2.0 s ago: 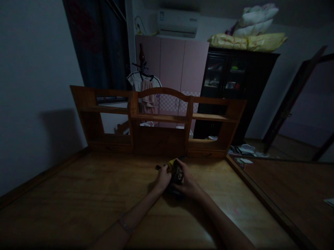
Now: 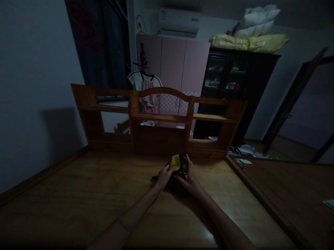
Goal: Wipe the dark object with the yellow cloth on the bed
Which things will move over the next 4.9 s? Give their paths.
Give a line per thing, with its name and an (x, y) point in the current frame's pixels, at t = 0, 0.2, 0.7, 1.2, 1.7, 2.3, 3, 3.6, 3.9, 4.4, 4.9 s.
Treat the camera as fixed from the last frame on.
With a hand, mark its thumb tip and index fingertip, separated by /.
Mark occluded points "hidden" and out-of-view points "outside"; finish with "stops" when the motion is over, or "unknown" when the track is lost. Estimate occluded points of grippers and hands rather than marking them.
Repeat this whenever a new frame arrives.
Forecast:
right hand: (178, 175)/(188, 156) (179, 175)/(186, 157) (177, 176)/(185, 159) (175, 178)/(184, 159) (175, 180)/(184, 159) (176, 179)/(181, 160) (177, 179)/(182, 159) (178, 174)/(187, 159) (176, 175)/(187, 156) (177, 178)/(183, 158) (178, 176)/(186, 158)

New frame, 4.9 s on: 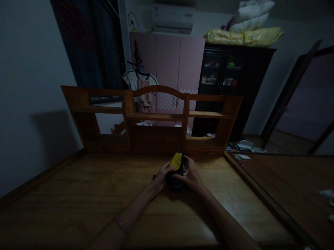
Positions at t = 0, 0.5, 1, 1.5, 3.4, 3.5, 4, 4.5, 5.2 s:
dark glossy object: (181, 172) (178, 173) (179, 173) (182, 170) (181, 165) (181, 165) (183, 162) (183, 167) (185, 168)
right hand: (175, 175)/(183, 157) (173, 182)/(177, 161) (177, 176)/(179, 159) (180, 176)/(182, 157) (232, 141)/(234, 121) (220, 134)/(215, 125) (187, 156)/(185, 161) (188, 171)/(185, 161) (186, 158)/(181, 162)

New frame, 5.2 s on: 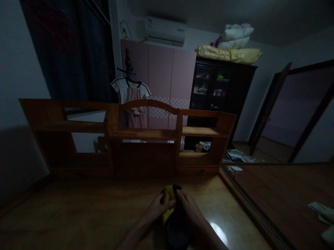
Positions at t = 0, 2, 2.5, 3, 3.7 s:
yellow cloth with dark edging: (168, 201) (170, 196) (171, 197) (172, 195) (173, 193)
left hand: (174, 201)/(175, 194) (171, 207)/(171, 194) (171, 207)/(172, 194) unknown
right hand: (179, 190)/(173, 193) (175, 205)/(174, 193) (177, 206)/(175, 201) (177, 203)/(175, 199) (180, 193)/(177, 189)

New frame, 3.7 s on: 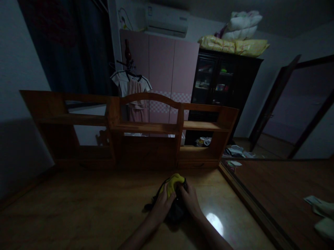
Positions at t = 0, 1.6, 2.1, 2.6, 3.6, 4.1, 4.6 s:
right hand: (180, 184)/(178, 181) (180, 192)/(177, 189) (177, 192)/(176, 188) (177, 193)/(176, 185) (178, 192)/(177, 187) (180, 191)/(179, 189) (180, 189)/(179, 188)

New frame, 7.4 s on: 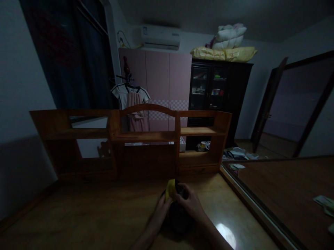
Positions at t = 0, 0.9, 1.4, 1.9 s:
yellow cloth with dark edging: (170, 190) (164, 190) (162, 190) hidden
dark glossy object: (180, 194) (174, 198) (170, 201) (173, 199)
left hand: (171, 196)/(172, 190) (169, 195)/(169, 193) (165, 197)/(163, 190) unknown
right hand: (177, 195)/(177, 186) (171, 213)/(174, 186) (168, 218)/(169, 188) (168, 214)/(173, 186)

